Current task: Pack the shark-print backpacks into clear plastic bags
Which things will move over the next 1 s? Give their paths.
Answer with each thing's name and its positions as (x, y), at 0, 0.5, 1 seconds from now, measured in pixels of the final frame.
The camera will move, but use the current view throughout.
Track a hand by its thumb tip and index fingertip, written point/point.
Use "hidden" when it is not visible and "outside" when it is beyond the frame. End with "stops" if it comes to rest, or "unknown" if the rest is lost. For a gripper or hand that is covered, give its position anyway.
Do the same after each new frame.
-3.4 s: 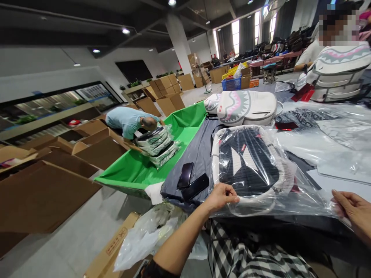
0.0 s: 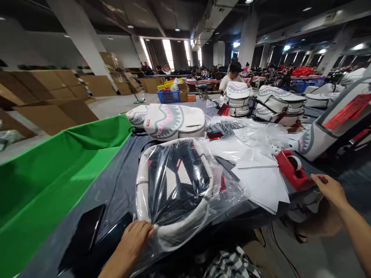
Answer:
left hand: (152, 229)/(151, 231) (152, 232)/(151, 234) (158, 224)/(156, 230)

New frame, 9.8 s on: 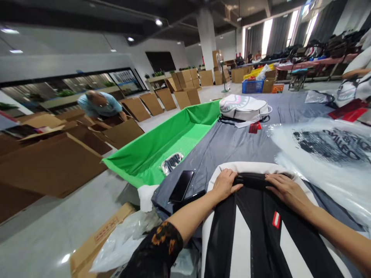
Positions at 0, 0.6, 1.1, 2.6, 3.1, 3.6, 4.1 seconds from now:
white shark-print backpack with black back: (261, 228) (262, 206) (258, 200) (260, 207) (261, 211) (264, 216) (264, 217)
left hand: (243, 184)/(239, 178) (278, 192)/(265, 172) (269, 181)/(258, 169) (284, 271)/(272, 253) (269, 229)/(269, 215) (267, 233)/(267, 204) (282, 210)/(274, 183)
right hand: (267, 182)/(263, 176) (263, 161)/(260, 160) (278, 163)/(274, 156) (258, 208)/(249, 195) outside (260, 247)/(253, 246) (275, 187)/(270, 184)

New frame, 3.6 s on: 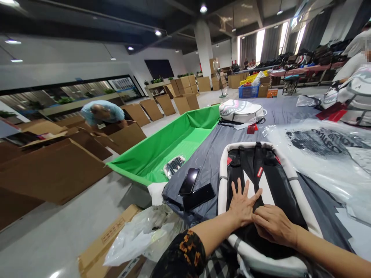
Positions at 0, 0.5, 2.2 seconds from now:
white shark-print backpack with black back: (261, 199) (261, 202) (267, 215)
left hand: (264, 213)/(263, 190) (275, 193)/(268, 173) unknown
right hand: (258, 220)/(252, 221) (270, 177)/(266, 175) (328, 229)/(321, 216)

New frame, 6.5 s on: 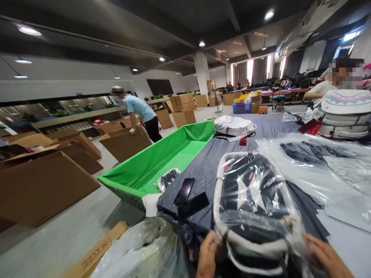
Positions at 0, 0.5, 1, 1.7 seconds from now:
clear plastic bag: (255, 205) (253, 203) (260, 191) (260, 194)
left hand: (214, 230)/(215, 231) (267, 253)/(270, 255) (276, 237)/(272, 230) (286, 242)/(280, 240)
right hand: (307, 244)/(303, 246) (319, 266)/(313, 257) outside outside/(329, 274)

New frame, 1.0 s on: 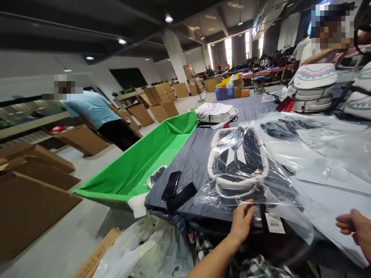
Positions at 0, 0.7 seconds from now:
left hand: (257, 207)/(254, 203) (264, 210)/(260, 209)
right hand: (337, 212)/(327, 221) (299, 229)/(298, 225)

